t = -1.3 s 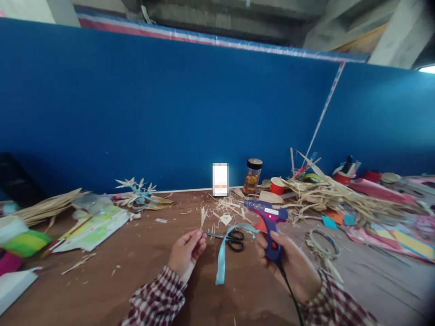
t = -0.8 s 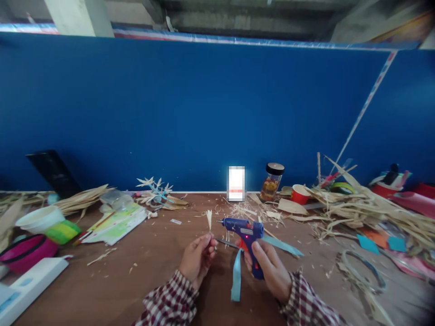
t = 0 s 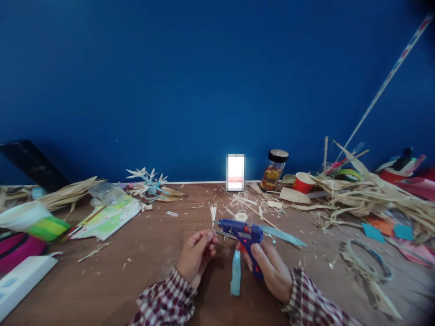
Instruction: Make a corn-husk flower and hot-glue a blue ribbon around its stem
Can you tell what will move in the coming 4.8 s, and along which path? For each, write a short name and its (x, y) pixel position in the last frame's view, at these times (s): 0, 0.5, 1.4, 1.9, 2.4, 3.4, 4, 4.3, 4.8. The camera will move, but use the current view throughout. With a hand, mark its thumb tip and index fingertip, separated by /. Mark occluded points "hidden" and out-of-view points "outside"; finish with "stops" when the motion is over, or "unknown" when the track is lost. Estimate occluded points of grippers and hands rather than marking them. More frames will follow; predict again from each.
right hand: (253, 244)/(240, 249) (252, 245)/(241, 253) (251, 246)/(243, 258) (250, 247)/(243, 261) (248, 250)/(244, 262) (247, 250)/(244, 264) (249, 248)/(244, 260) stops

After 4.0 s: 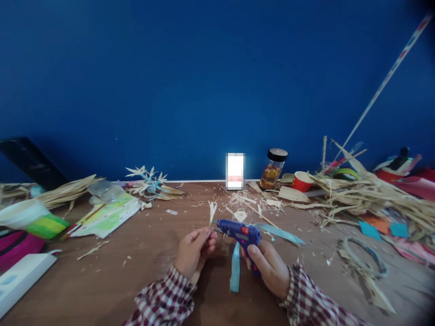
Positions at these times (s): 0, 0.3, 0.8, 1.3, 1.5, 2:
blue hot glue gun: (243, 236) (244, 236) (243, 236) (253, 240) (294, 248) (375, 263)
right hand: (248, 245)/(243, 257) (249, 245)/(243, 258) (249, 245)/(243, 257) (262, 257)/(258, 234) (310, 269)/(305, 245) (387, 276)/(388, 265)

